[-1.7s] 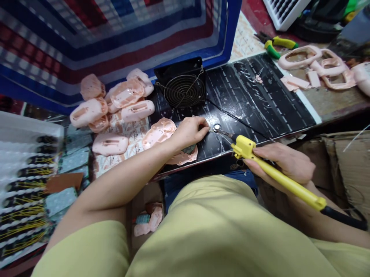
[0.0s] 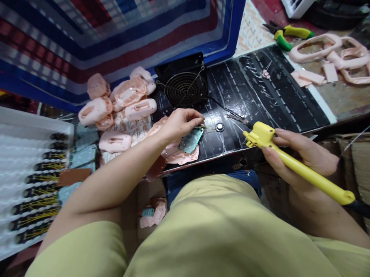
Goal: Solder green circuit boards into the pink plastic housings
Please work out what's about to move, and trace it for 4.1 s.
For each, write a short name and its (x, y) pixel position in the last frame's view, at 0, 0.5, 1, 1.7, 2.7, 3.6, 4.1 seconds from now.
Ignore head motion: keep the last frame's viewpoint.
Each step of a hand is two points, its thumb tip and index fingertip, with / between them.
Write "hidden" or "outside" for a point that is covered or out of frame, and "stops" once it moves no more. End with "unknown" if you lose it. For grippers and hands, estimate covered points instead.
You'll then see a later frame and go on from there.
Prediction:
yellow soldering gun: (283, 155) (258, 149) (237, 144) (224, 140) (223, 142) (235, 144) (234, 145)
green circuit board with wires: (191, 140) (161, 129) hidden hidden hidden hidden hidden
left hand: (203, 121)/(204, 123) (170, 94)/(172, 102) (153, 133)/(154, 134) (170, 131)/(173, 132) (172, 132)/(174, 133) (167, 129)/(174, 123) (168, 132)/(172, 136)

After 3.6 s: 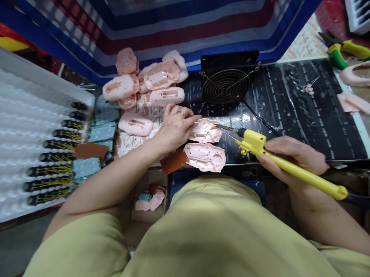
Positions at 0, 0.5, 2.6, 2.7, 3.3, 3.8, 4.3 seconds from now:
yellow soldering gun: (277, 158) (277, 160) hidden (281, 154) (289, 177) (260, 150) (222, 148)
brown-backed green circuit board: (174, 162) (174, 162) (123, 165) (124, 177) hidden hidden hidden
pink plastic housing: (205, 131) (205, 131) (136, 183) (129, 202) hidden hidden hidden
pink plastic housing: (205, 157) (205, 157) (157, 194) (160, 197) (164, 185) stops
pink plastic housing: (135, 124) (135, 124) (135, 124) (135, 124) (150, 128) (198, 144) (195, 145)
left hand: (193, 123)/(201, 118) (196, 126)/(196, 131) (148, 201)/(148, 196) (140, 212)/(139, 207) (152, 140)/(163, 116) (186, 152)/(189, 138) (162, 99)/(166, 86)
right hand: (254, 155)/(266, 152) (256, 155)/(267, 140) unknown

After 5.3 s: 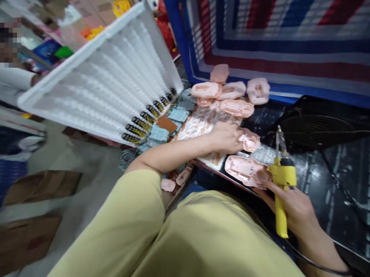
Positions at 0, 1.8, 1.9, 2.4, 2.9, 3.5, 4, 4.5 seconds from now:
yellow soldering gun: (282, 189) (290, 191) (295, 191) (300, 213) (311, 214) (316, 192) (313, 193) outside
brown-backed green circuit board: hidden (161, 122) (168, 117) (255, 173) (264, 181) (239, 190) (236, 189) hidden
left hand: (241, 142)/(238, 135) (146, 119)/(145, 120) (156, 120)/(151, 120) (244, 169)/(233, 164) (265, 172)/(256, 172) (269, 186)/(256, 181) (262, 177)/(256, 177) (242, 168)/(240, 169)
right hand: (263, 187)/(260, 179) (270, 179)/(272, 173) (268, 179)/(274, 174) (261, 194)/(263, 200) (271, 198)/(282, 204) (270, 184)/(289, 184) (268, 184)/(287, 186) (340, 257)/outside

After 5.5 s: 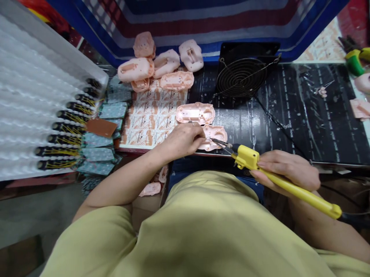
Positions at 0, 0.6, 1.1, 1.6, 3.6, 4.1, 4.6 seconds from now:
yellow soldering gun: (272, 174) (283, 164) (240, 151) (279, 170) hidden (257, 146) (227, 122)
green circuit board with wires: hidden hidden hidden hidden (72, 134) (81, 134) (71, 139)
left hand: (203, 139)/(202, 141) (207, 140)/(201, 142) (201, 136)/(200, 139) (203, 138)/(201, 142) (24, 124)/(35, 128) (30, 106)/(33, 116) (51, 104)/(57, 111)
right hand: (249, 171)/(258, 171) (258, 169)/(280, 149) (221, 154)/(222, 152) (259, 165)/(270, 146) unknown

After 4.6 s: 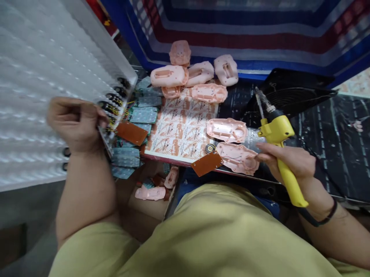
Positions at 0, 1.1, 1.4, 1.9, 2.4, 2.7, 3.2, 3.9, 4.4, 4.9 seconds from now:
yellow soldering gun: (282, 150) (339, 184) (314, 187) (303, 185) (323, 184) (312, 177) (310, 174) (333, 181) (356, 195) (338, 189)
pink plastic housing: (227, 130) (227, 130) (227, 130) (227, 130) (227, 130) (227, 130) (227, 130) (227, 130) (232, 133) (154, 172)
brown-backed green circuit board: (206, 164) (206, 164) (206, 164) (206, 164) (206, 164) (206, 164) (206, 164) (206, 164) (210, 160) (142, 205)
left hand: (99, 106)/(94, 110) (229, 136)/(227, 136) (231, 136)/(229, 137) (231, 135)/(229, 136) (232, 135)/(228, 135) (231, 132)/(227, 134) (233, 131)/(228, 134) (234, 132)/(230, 132) (217, 167)/(224, 140) (135, 198)/(143, 189)
right hand: (259, 155)/(257, 147) (304, 189)/(327, 152) (285, 179)/(303, 169) (280, 178)/(294, 178) (292, 172)/(311, 164) (285, 167)/(299, 160) (284, 169)/(299, 171) (299, 168)/(332, 156) (326, 180)/(356, 173) (313, 175)/(335, 171)

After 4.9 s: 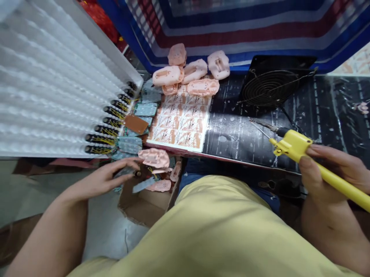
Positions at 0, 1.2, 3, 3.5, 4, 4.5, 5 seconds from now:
yellow soldering gun: (317, 165) (352, 162) (269, 150) (274, 147) (279, 144) (270, 147) (285, 142)
pink plastic housing: (203, 87) (205, 114) (232, 145) stops
pink plastic housing: (219, 65) (219, 65) (226, 122) stops
brown-backed green circuit board: (136, 125) (136, 125) (136, 125) (136, 125) (124, 99) (229, 138) (244, 145)
left hand: (137, 176)/(144, 170) (220, 103)/(222, 96) (208, 134)/(211, 123) (124, 117)/(131, 120) (115, 96)/(117, 100) (217, 138)/(210, 140) (238, 145)/(243, 132)
right hand: (296, 155)/(312, 147) (331, 158)/(364, 149) (247, 151)/(251, 138) unknown

